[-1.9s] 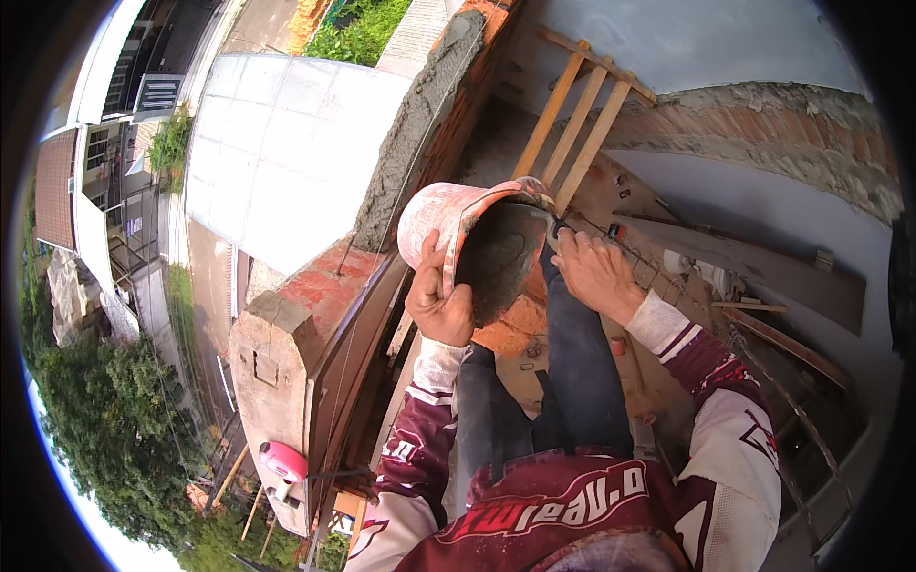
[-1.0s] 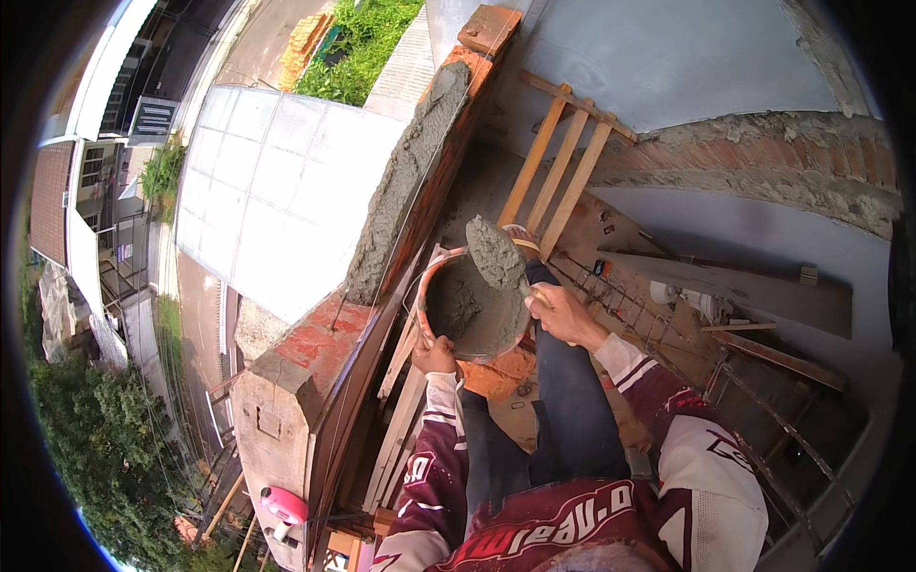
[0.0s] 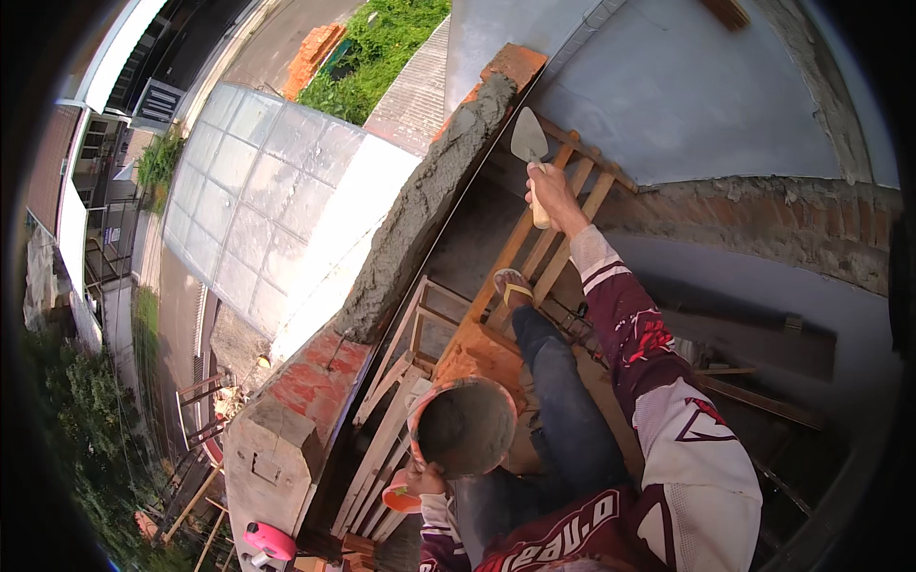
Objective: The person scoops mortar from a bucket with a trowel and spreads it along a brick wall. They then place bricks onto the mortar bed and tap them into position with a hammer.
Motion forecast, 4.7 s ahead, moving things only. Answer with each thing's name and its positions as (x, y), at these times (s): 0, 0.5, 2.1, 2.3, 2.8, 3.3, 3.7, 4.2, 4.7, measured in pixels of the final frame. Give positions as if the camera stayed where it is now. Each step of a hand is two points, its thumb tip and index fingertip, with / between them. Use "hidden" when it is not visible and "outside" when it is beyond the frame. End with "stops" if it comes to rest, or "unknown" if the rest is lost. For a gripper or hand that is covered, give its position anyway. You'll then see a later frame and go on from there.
orange plastic mortar bucket: (462, 426) (473, 425) (477, 420) (474, 419) (460, 407) (476, 312) (487, 289) (494, 301) (507, 315)
wooden-handled trowel: (534, 157) (497, 146) (526, 109) (525, 143) (473, 245) (524, 288) (505, 282) (498, 333) (487, 370)
left hand: (434, 464)/(425, 448) (445, 460)/(436, 466) (453, 455)/(448, 441) (446, 454)/(442, 442) (431, 441)/(425, 430) (453, 345)/(439, 317) (444, 314)/(436, 279) (459, 315)/(462, 277) (463, 360)/(482, 323)
right hand: (530, 164)/(527, 175) (499, 141)/(496, 158) (544, 132)/(545, 121) (528, 159)/(537, 162) (478, 264)/(490, 258) (539, 319)/(539, 306) (529, 313)/(527, 300) (517, 351)/(518, 338) (497, 384)/(493, 365)

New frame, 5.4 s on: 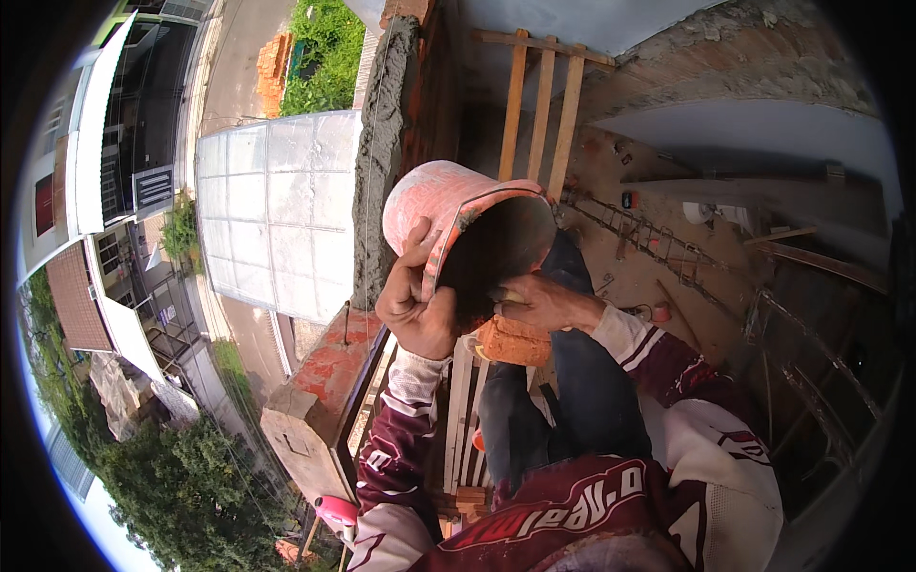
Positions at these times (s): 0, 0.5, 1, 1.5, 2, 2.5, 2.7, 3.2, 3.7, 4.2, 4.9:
orange plastic mortar bucket: (467, 236) (469, 223) (477, 243) (473, 241) (490, 243) (494, 335) (500, 345) (501, 342) (509, 342) stops
wooden-handled trowel: (494, 293) (549, 205) (508, 254) (511, 283) (517, 245) (442, 35) (412, 20) (430, 17) (425, 22) (415, 47) (370, 6)
left hand: (433, 288)/(432, 247) (452, 272)/(455, 264) (416, 286)/(414, 259) (453, 281)/(455, 267) (445, 279)/(441, 284) (459, 373)/(457, 369) (472, 391)/(467, 389) (475, 390)/(467, 388) (484, 389)/(478, 381) (486, 387)/(477, 381) (491, 391)/(483, 385)
right hand: (503, 304)/(498, 290) (557, 247)/(556, 227) (544, 276)/(540, 258) (514, 289)/(518, 282) (539, 274)/(549, 277) (443, 64)/(444, 67) (398, 35)/(403, 42) (435, 30)/(447, 31) (429, 14)/(436, 29) (425, 54)/(442, 58) (404, 17)/(404, 1)

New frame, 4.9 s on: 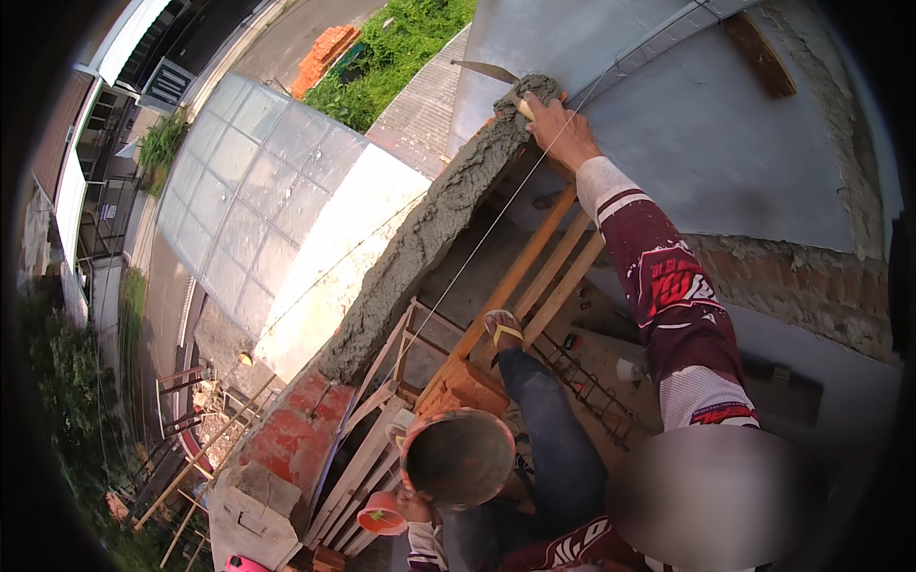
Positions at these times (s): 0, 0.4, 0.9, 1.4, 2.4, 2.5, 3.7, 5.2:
orange plastic mortar bucket: (457, 458) (459, 454) (450, 455) (459, 456) (456, 458) (451, 446) (490, 369) (564, 365)
wooden-handled trowel: (510, 86) (466, 86) (468, 88) (454, 89) (566, 155) (556, 207) (494, 389) (589, 391)
left hand: (423, 494)/(416, 487) (427, 494)/(420, 480) (417, 493)/(413, 489) (424, 492)/(419, 488) (422, 492)/(417, 484) (419, 480)/(414, 471) (436, 388)/(440, 362) (509, 416)/(514, 426)
right hand: (531, 120)/(539, 104) (473, 113)/(471, 97) (473, 116)/(474, 110) (471, 124)/(471, 103) (581, 188)/(581, 187) (581, 245)/(578, 246) (523, 413)/(516, 381) (592, 430)/(603, 400)

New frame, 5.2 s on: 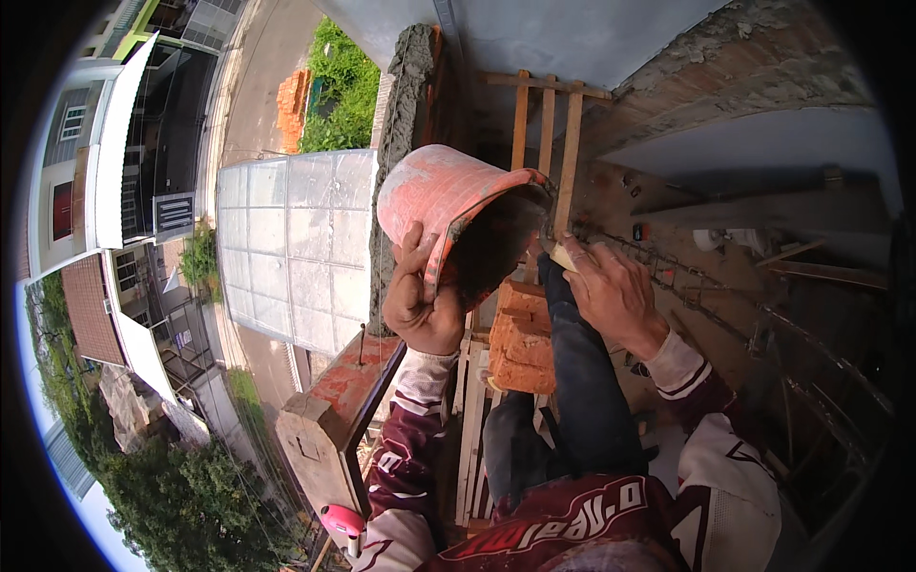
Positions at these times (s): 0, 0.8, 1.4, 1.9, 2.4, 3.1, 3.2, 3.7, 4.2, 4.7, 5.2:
orange plastic mortar bucket: (458, 217) (468, 230) (483, 253) (479, 242) (488, 259) (505, 377) (508, 378) (507, 367) (515, 368) (495, 260) (486, 208)
wooden-handled trowel: (548, 240) (554, 242) (514, 275) (534, 290) (516, 261) (426, 37) (432, 36) (439, 61) (436, 43) (539, 223) (500, 190)
left hand: (434, 278)/(436, 283) (443, 281)/(450, 259) (424, 295)/(415, 254) (445, 286)/(449, 261) (443, 295)/(436, 299) (470, 410)/(471, 416) (476, 415)/(475, 417) (478, 414)/(470, 412) (477, 407)/(477, 407) (471, 290)/(464, 292) (437, 235)/(423, 243)
right hand: (574, 279)/(568, 244) (587, 270)/(575, 234) (557, 305)/(539, 277) (549, 303)/(541, 283) (564, 295)/(551, 283) (437, 40)/(424, 48) (442, 37)/(430, 45) (447, 70)/(443, 83) (432, 43)/(436, 61) (571, 241)/(573, 227) (525, 226)/(517, 199)

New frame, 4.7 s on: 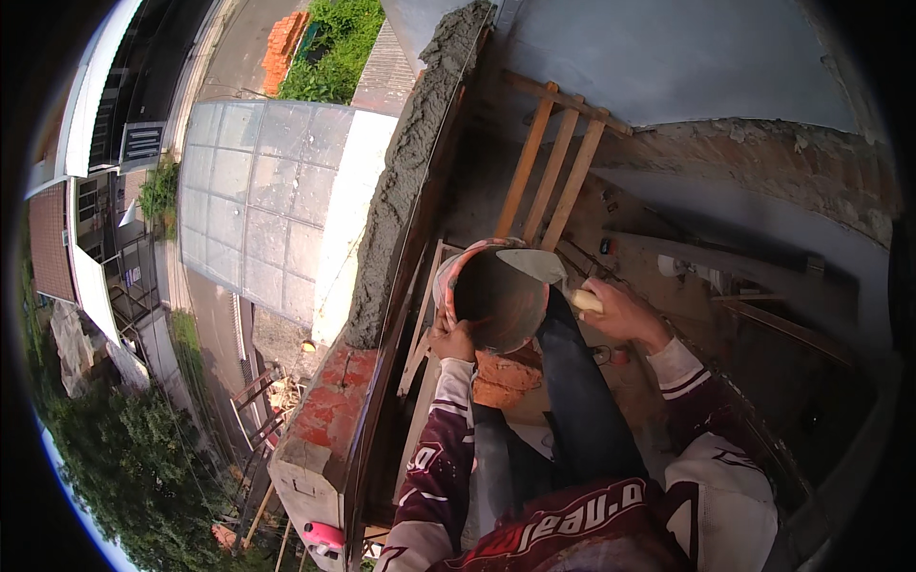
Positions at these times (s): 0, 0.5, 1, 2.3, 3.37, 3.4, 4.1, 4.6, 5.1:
orange plastic mortar bucket: (492, 295) (501, 249) (507, 257) (513, 238) (500, 232) (498, 230) (481, 284) (474, 388) (491, 400)
wooden-handled trowel: (552, 277) (523, 237) (519, 275) (535, 272) (571, 252) (574, 252) (526, 263) (467, 48) (492, 67)
left hand: (463, 320)/(456, 323) (443, 267)/(430, 277) (450, 263)/(449, 260) (452, 288)/(453, 241) (476, 281)/(481, 233) (476, 280)/(481, 239) (443, 316)/(439, 317) (439, 424)/(440, 421) (465, 440)/(466, 438)
right hand: (581, 305)/(583, 288) (541, 282)/(537, 251) (548, 301)/(538, 273) (574, 303)/(565, 275) (596, 290)/(593, 261) (589, 293)/(589, 263) (554, 299)/(550, 286) (481, 64)/(470, 72) (495, 86)/(498, 98)

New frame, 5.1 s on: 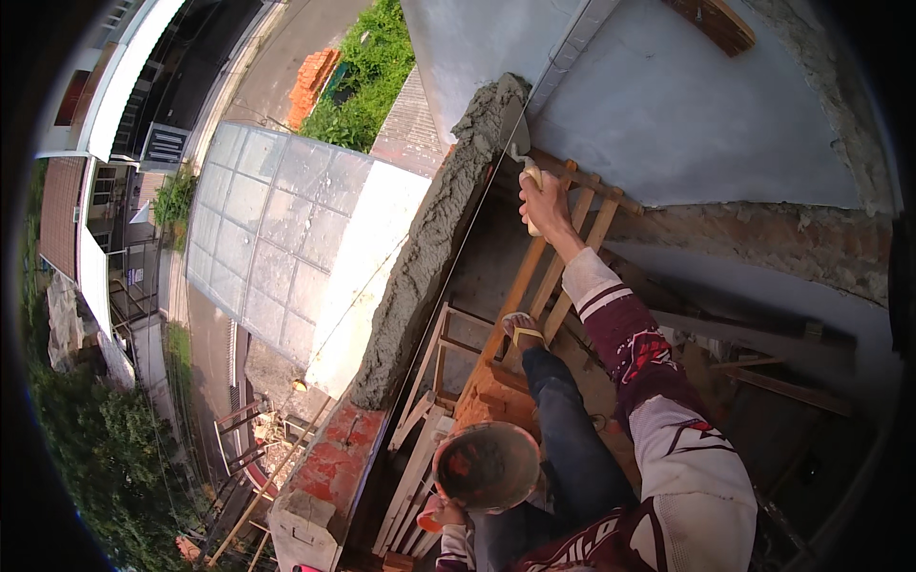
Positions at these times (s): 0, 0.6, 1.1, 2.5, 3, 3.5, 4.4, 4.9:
orange plastic mortar bucket: (487, 466) (485, 459) (486, 463) (477, 466) (469, 439) (462, 497) outside (484, 566)
wooden-handled trowel: (521, 152) (513, 121) (512, 124) (502, 177) (517, 428) (504, 510) outside outside
left hand: (457, 501)/(460, 500) (468, 501)/(464, 499) (465, 502)/(462, 502) (457, 507)/(453, 501) (456, 471)/(437, 456) (450, 511)/(425, 485) outside (414, 571)/outside
right hand: (522, 172)/(523, 183) (500, 126)/(506, 141) (519, 147)/(534, 140) (508, 170)/(507, 174) (535, 452)/(537, 446) (518, 520)/(523, 495) outside outside

